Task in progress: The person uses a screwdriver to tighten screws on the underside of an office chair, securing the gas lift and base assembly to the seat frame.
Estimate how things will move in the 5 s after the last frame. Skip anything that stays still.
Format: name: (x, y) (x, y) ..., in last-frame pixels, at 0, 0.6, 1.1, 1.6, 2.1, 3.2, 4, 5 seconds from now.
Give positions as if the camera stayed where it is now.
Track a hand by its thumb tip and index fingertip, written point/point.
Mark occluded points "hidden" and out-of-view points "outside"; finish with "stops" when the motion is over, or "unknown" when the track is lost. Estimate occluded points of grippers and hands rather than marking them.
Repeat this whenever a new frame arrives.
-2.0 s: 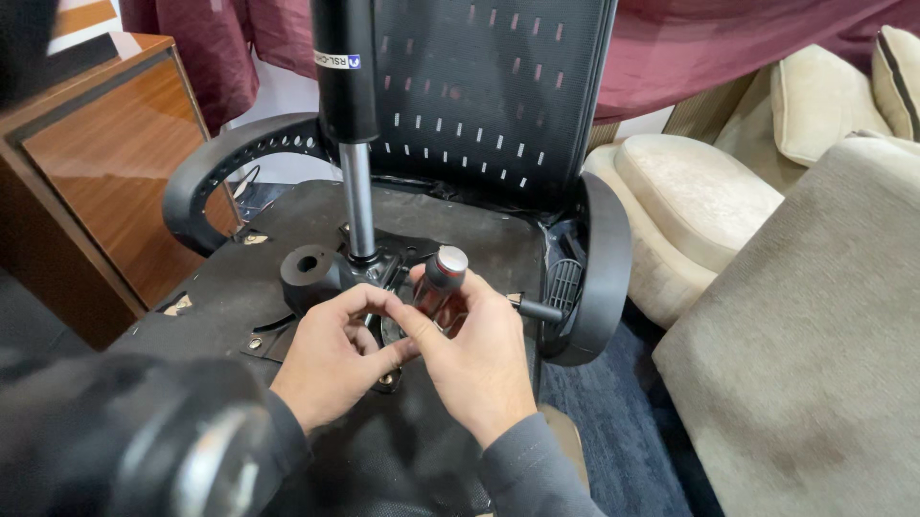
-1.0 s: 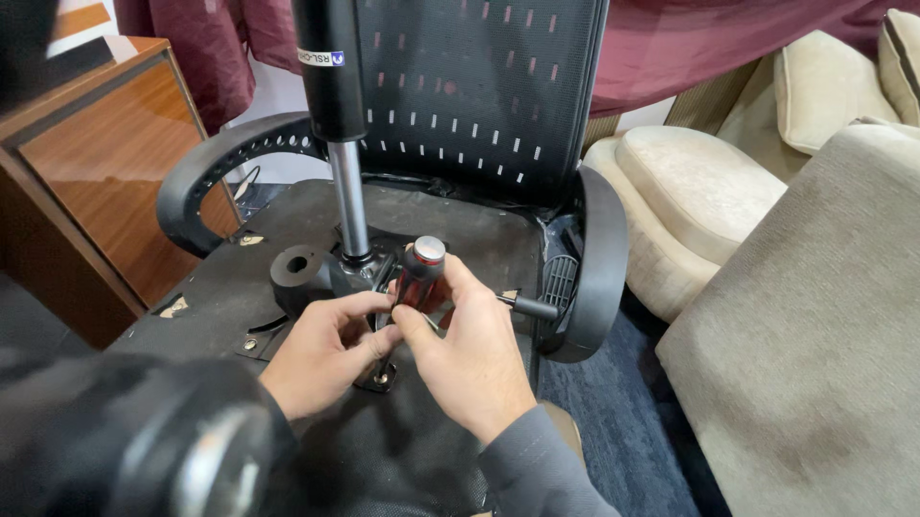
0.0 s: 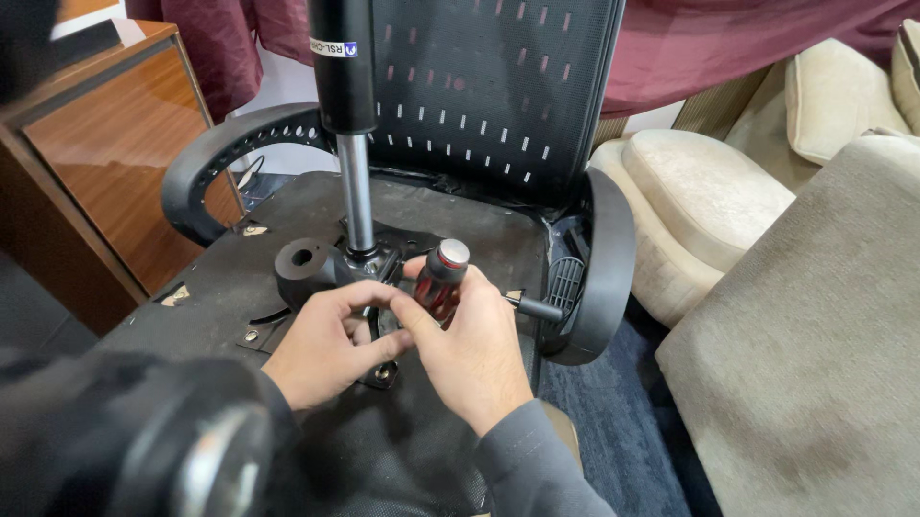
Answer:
red and black screwdriver: (434, 293) (411, 277) (397, 280) (412, 287) (420, 278) (391, 271) (397, 282) (394, 295)
left hand: (405, 345)/(407, 312) (399, 324)/(405, 307) (389, 336)/(393, 310) (403, 338)/(393, 306) (399, 333)/(409, 308) (387, 322)/(401, 306) (395, 337)/(409, 309) (389, 343)/(398, 312)
right hand: (396, 302)/(417, 276) (398, 297)/(406, 251) (373, 299)/(385, 278) (373, 290)/(387, 265) (392, 293)/(413, 256) (382, 298)/(388, 263) (382, 309)/(387, 272) (367, 324)/(377, 294)

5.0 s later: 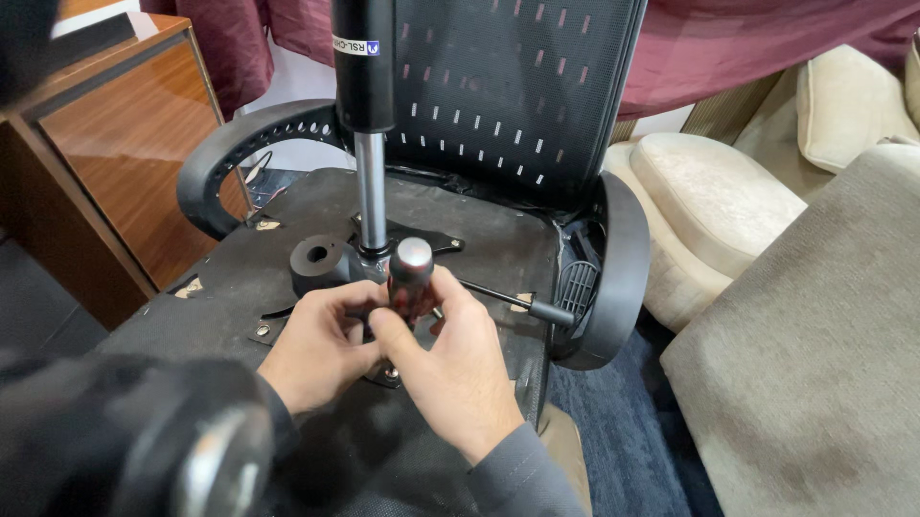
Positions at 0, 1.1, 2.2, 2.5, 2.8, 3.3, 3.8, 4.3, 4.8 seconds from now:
right hand: (381, 323)/(391, 293) (397, 312)/(405, 279) (394, 299)/(406, 272) (391, 308)/(404, 270) (385, 298)/(406, 263) (395, 308)/(413, 281) (391, 298)/(407, 264) (388, 307)/(399, 277) (383, 310)/(396, 271)

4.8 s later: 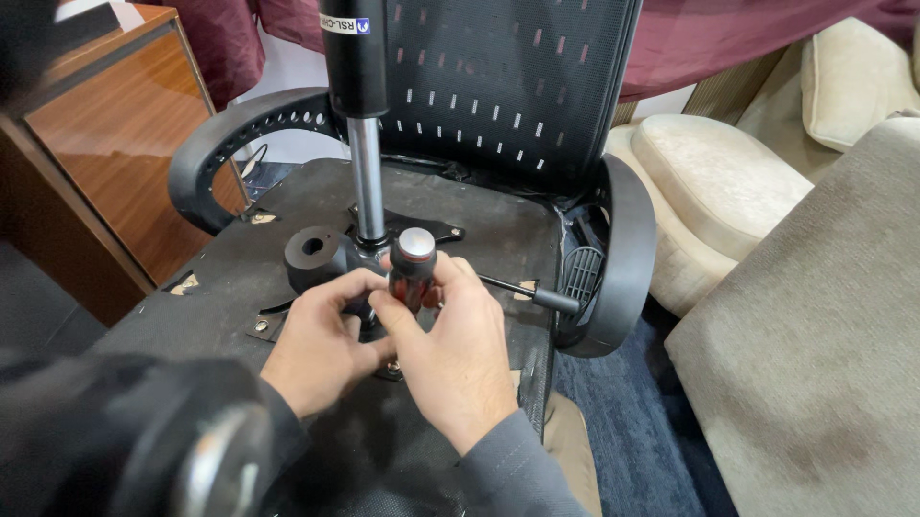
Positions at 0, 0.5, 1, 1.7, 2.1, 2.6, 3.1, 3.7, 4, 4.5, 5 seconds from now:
red and black screwdriver: (410, 286) (416, 280) (416, 281) (412, 275) (416, 271) (418, 280) (419, 291) (409, 268) (409, 267) (416, 275) (403, 279)
left hand: (407, 338)/(406, 300) (410, 336)/(415, 309) (405, 333)/(411, 309) (407, 329)/(420, 297) (400, 327)/(415, 303) (404, 336)/(405, 307) (400, 344)/(406, 314) (393, 326)/(394, 297) (396, 317)/(412, 298) (400, 329)/(400, 306) (401, 328)/(397, 301)
right hand: (382, 303)/(394, 263) (392, 295)/(406, 264) (401, 304)/(420, 248) (403, 298)/(418, 251) (405, 293)/(411, 247) (385, 293)/(406, 249) (388, 305)/(404, 261) (389, 294)/(398, 267) (391, 287)/(396, 254) (379, 286)/(405, 242) (379, 301)/(399, 269)

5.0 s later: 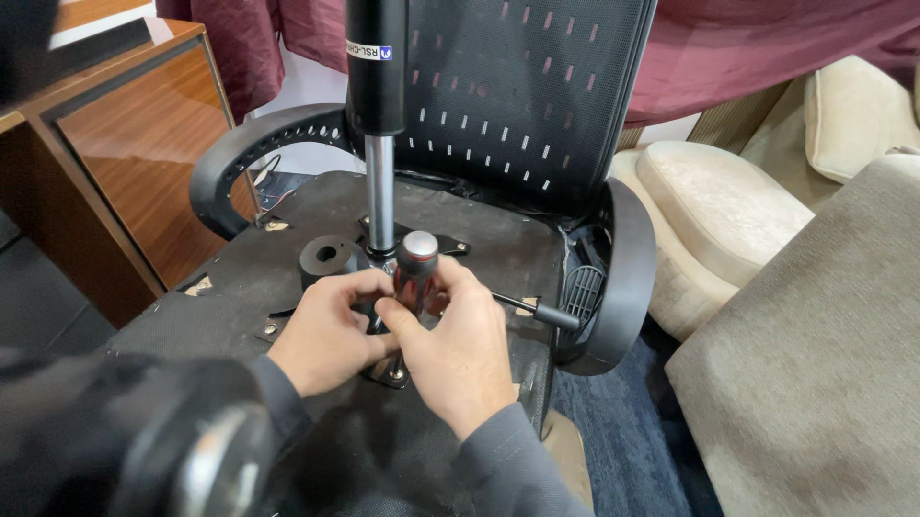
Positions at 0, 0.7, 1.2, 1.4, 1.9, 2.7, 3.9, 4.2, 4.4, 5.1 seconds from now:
left hand: (406, 335)/(403, 309) (402, 332)/(405, 302) (404, 338)/(414, 301) (397, 335)/(408, 314) (406, 333)/(396, 304) (400, 349)/(408, 305) (404, 328)/(413, 301) (403, 335)/(407, 307) (395, 312)/(402, 291) (403, 336)/(403, 308)
right hand: (388, 307)/(408, 277) (386, 299)/(409, 257) (392, 310)/(402, 259) (377, 314)/(399, 262) (389, 304)/(405, 274) (378, 310)/(395, 274) (394, 296)/(409, 258) (395, 295)/(413, 266) (413, 290)/(418, 256) (393, 303)/(420, 281)

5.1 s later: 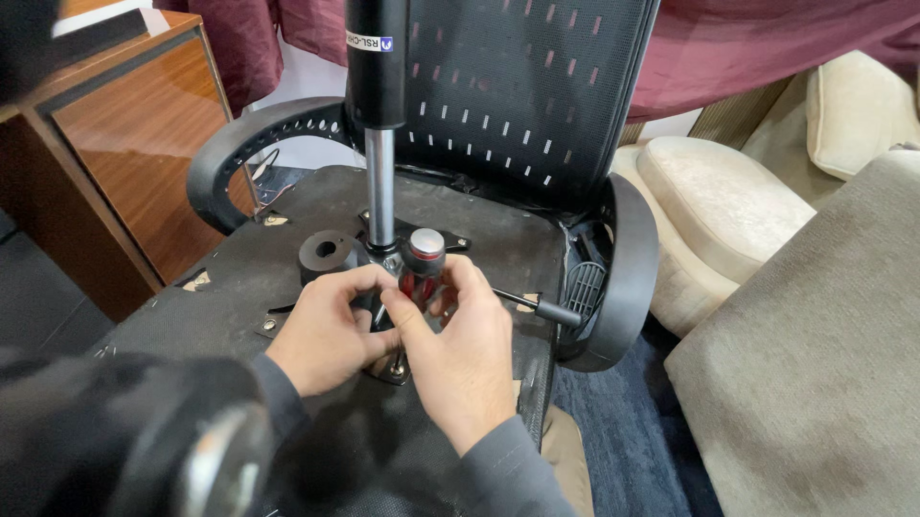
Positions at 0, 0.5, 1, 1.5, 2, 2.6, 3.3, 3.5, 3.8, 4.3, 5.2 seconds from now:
red and black screwdriver: (418, 283) (412, 270) (404, 268) (398, 282) (396, 270) (387, 283) (401, 266) (402, 273) (404, 276) (406, 278) (406, 266)
right hand: (394, 300)/(421, 278) (396, 290)/(412, 251) (390, 287)/(396, 247) (375, 298)/(396, 268) (389, 287)/(399, 234) (363, 307)/(384, 266) (399, 289)/(394, 253) (386, 297)/(400, 261) (376, 297)/(393, 255) (380, 296)/(395, 271) (388, 290)/(397, 257)

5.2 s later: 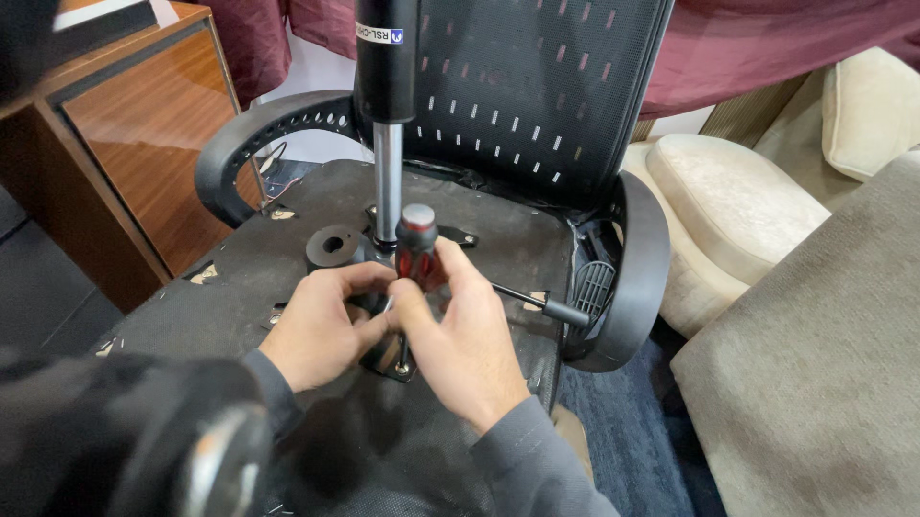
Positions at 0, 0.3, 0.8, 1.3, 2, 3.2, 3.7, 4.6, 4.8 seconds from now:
red and black screwdriver: (414, 263) (411, 261) (421, 275) (427, 265) (408, 281) (415, 272) (452, 273) (432, 267) (431, 278)
left hand: (399, 320)/(407, 290) (404, 312)/(410, 295) (407, 329)/(407, 304) (416, 329)/(416, 290) (403, 334)/(402, 304) (411, 324)/(414, 301) (418, 328)/(422, 297) (415, 312)/(423, 287) (417, 323)/(414, 301)
right hand: (396, 287)/(405, 253) (403, 282)/(409, 239) (389, 292)/(406, 254) (416, 297)/(436, 253) (387, 303)/(397, 267) (399, 298)/(415, 258) (431, 287)/(440, 252) (428, 292)/(425, 256) (409, 295)/(418, 250)

